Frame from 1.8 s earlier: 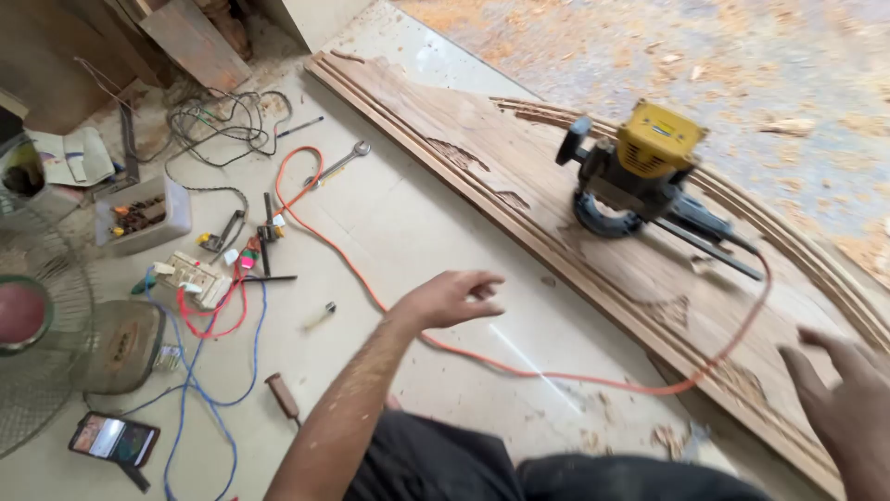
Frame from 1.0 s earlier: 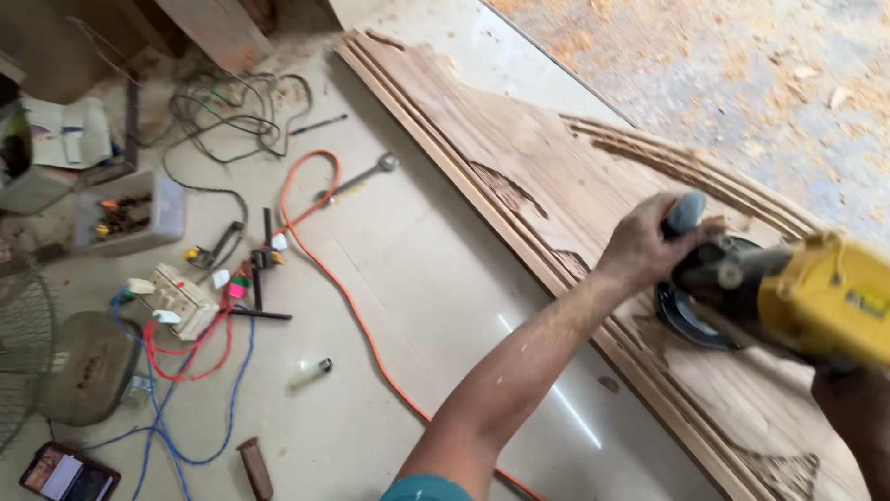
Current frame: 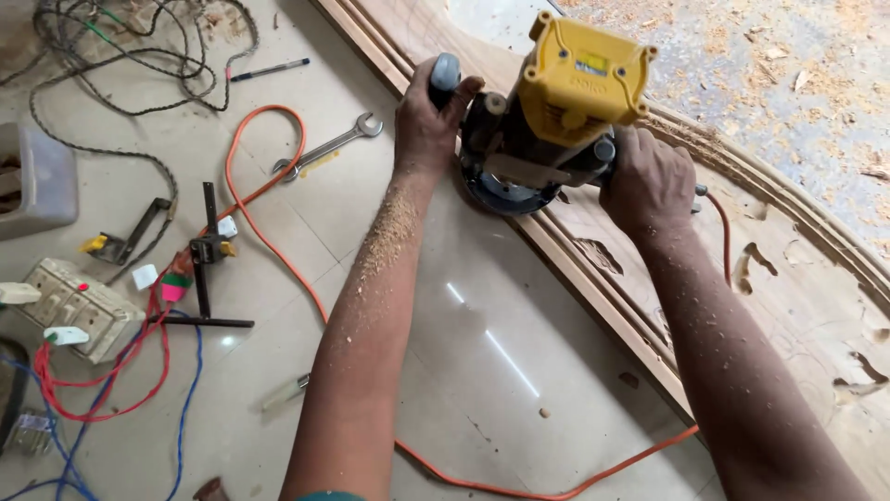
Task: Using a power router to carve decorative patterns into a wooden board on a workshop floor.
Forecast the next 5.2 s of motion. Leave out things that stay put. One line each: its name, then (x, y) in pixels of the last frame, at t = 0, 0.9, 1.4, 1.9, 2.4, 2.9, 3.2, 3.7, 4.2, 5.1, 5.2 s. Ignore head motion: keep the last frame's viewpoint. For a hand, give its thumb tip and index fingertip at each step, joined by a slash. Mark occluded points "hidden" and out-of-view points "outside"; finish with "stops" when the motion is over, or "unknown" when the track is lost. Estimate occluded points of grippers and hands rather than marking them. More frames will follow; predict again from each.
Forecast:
yellow and black power router: (553, 118) (547, 111) (538, 111) (533, 106) (553, 96) (552, 93) (543, 93) (529, 90) (529, 92) (545, 88) (550, 84)
left hand: (475, 87)/(445, 65) (477, 161)/(468, 136) (481, 160)/(469, 147) (477, 160)/(470, 149) (485, 154)/(475, 135) (480, 149)/(470, 133) (475, 147)/(467, 131) (472, 149)/(463, 130) (473, 146)/(463, 128) stops
right hand: (614, 154)/(620, 131) (608, 144)/(627, 142) (621, 148)/(617, 128) (628, 143)/(618, 106) (559, 176)/(572, 170) (551, 170)/(562, 163) (548, 169)/(560, 161) (548, 165)/(558, 157) (548, 164)/(558, 153) (556, 159)/(565, 147) (561, 155)/(571, 144)

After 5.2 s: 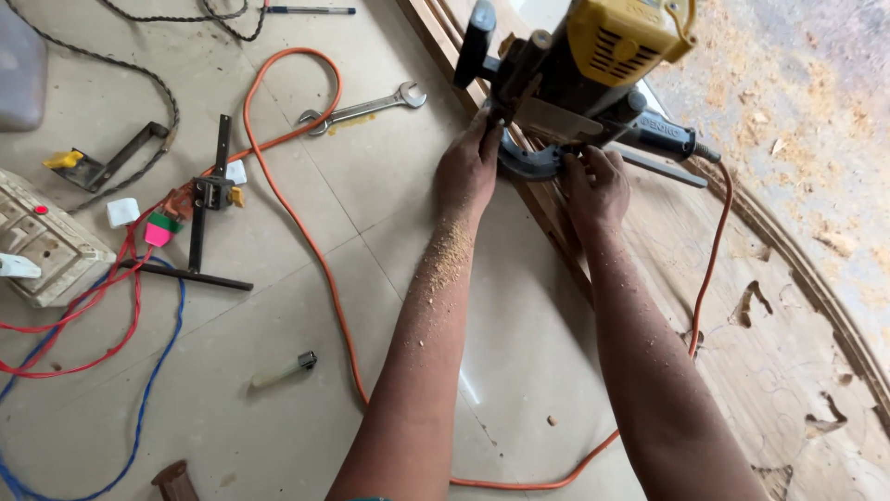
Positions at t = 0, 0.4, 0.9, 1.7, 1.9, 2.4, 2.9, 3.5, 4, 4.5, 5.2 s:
yellow and black power router: (581, 81) (592, 86) (573, 78) (531, 76) (532, 76) (534, 76) (534, 77) (537, 82) stops
left hand: (497, 124)/(488, 107) (501, 128)/(493, 108) (494, 120)/(487, 101) (478, 120)/(469, 102) (478, 119)/(468, 100) (477, 121)/(461, 103) stops
right hand: (570, 157)/(580, 147) (572, 158)/(580, 152) (565, 155)/(575, 144) (552, 155)/(561, 147) (553, 153)/(563, 145) (554, 153)/(565, 143) (553, 151)/(563, 140) (553, 153)/(559, 144) stops

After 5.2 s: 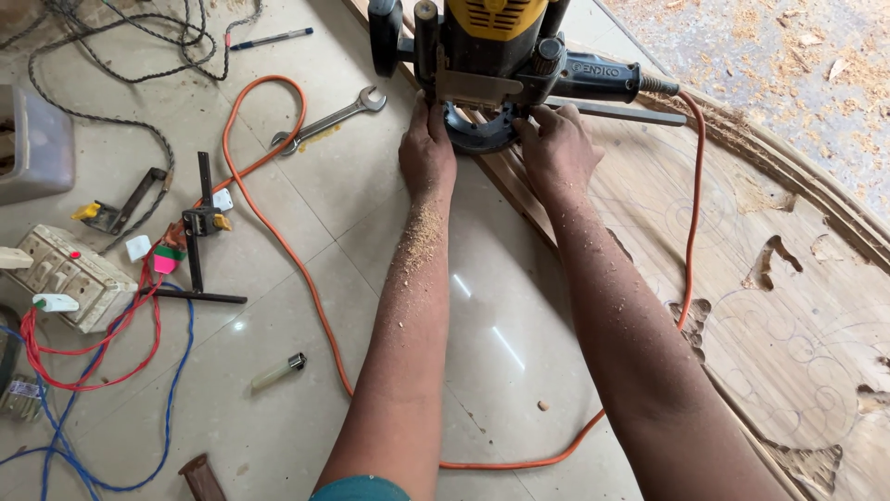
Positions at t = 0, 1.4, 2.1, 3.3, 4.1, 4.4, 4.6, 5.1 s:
yellow and black power router: (489, 53) (504, 64) (508, 67) (508, 66) (518, 72) (521, 73) (525, 74) (529, 78)
left hand: (435, 105)/(423, 90) (447, 122)/(433, 104) (446, 120)/(432, 103) (453, 123)/(438, 105) (459, 128)/(444, 108) (463, 129)/(443, 108) (465, 132)/(445, 110) (469, 134)/(449, 112)
right hand: (517, 123)/(529, 110) (530, 132)/(537, 116) (530, 135)/(536, 123) (533, 132)/(539, 118) (542, 136)/(547, 123) (542, 137)/(550, 121) (545, 139)/(552, 124) (547, 143)/(553, 129)

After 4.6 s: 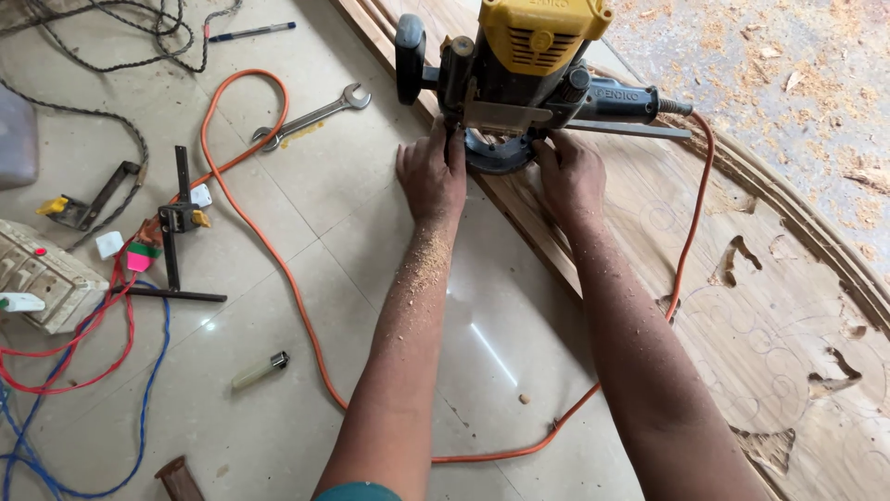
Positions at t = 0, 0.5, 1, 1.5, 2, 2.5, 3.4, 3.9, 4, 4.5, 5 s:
yellow and black power router: (520, 81) (523, 85) (525, 91) (526, 92) (531, 95) (539, 95) (550, 96) (555, 97) (557, 97) (561, 98) (554, 96)
left hand: (459, 136)/(439, 113) (463, 138)/(443, 115) (467, 140)/(450, 118) (469, 141)/(453, 121) (473, 144)/(455, 125) (476, 145)/(458, 126) (480, 148)/(463, 127) (483, 148)/(465, 129) (483, 148)/(465, 129) (484, 147)/(466, 128) (479, 142)/(466, 127)
right hand: (538, 144)/(544, 130) (540, 149)/(545, 135) (543, 152)/(549, 137) (547, 154)/(551, 142) (551, 156)/(554, 145) (556, 158)/(560, 145) (557, 160)/(564, 146) (559, 162)/(570, 151) (560, 163)/(568, 150) (561, 165)/(572, 152) (560, 157)/(568, 145)

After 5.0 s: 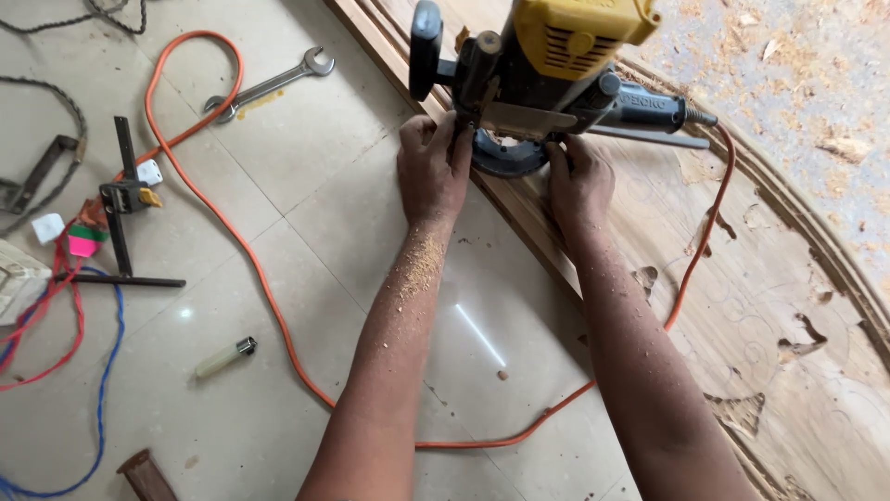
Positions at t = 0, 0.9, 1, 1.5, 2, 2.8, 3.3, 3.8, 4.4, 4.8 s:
yellow and black power router: (549, 81) (499, 38) (495, 35) (505, 29) (522, 37) (482, 10) (501, 33) (512, 43) (522, 44) (484, 24)
left hand: (470, 129)/(455, 112) (434, 100)/(418, 79) (431, 94)/(415, 74) (434, 98)/(419, 74) (445, 99)/(433, 81) (421, 81)/(407, 63) (431, 100)/(418, 80) (437, 109)/(425, 91) (443, 112)/(429, 91) (415, 95)/(401, 76)
right hand: (553, 146)/(561, 133) (522, 104)/(524, 94) (519, 102)/(521, 89) (525, 100)/(527, 86) (534, 107)/(537, 91) (509, 78)/(513, 66) (518, 101)/(521, 88) (526, 114)/(530, 98) (529, 115)/(532, 102) (504, 96)/(510, 80)

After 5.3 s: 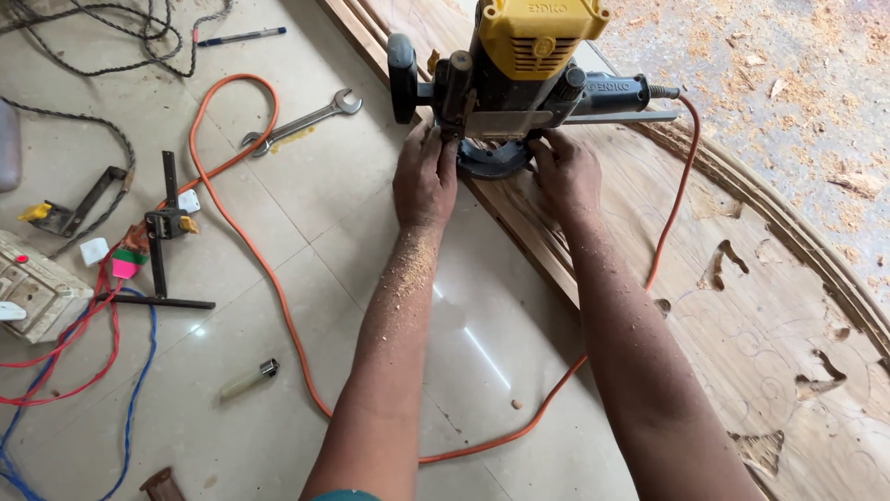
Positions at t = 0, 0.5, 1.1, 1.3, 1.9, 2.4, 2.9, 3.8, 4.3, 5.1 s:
yellow and black power router: (520, 84) (538, 92) (552, 102) (555, 105) (561, 110) (563, 113) (570, 116) (501, 104) (494, 104) (494, 109)
left hand: (452, 137)/(441, 117) (466, 150)/(456, 132) (475, 159)/(464, 143) (476, 159)/(466, 145) (480, 162)/(469, 151) (481, 164)/(471, 153) (485, 169)/(475, 155) (463, 164)/(450, 143) stops
right hand: (533, 144)/(540, 130) (548, 153)/(555, 139) (555, 163)/(563, 146) (556, 165)/(563, 150) (562, 170)/(569, 154) (563, 172)/(569, 157) (568, 175)/(574, 161) (543, 169)/(548, 159) stops

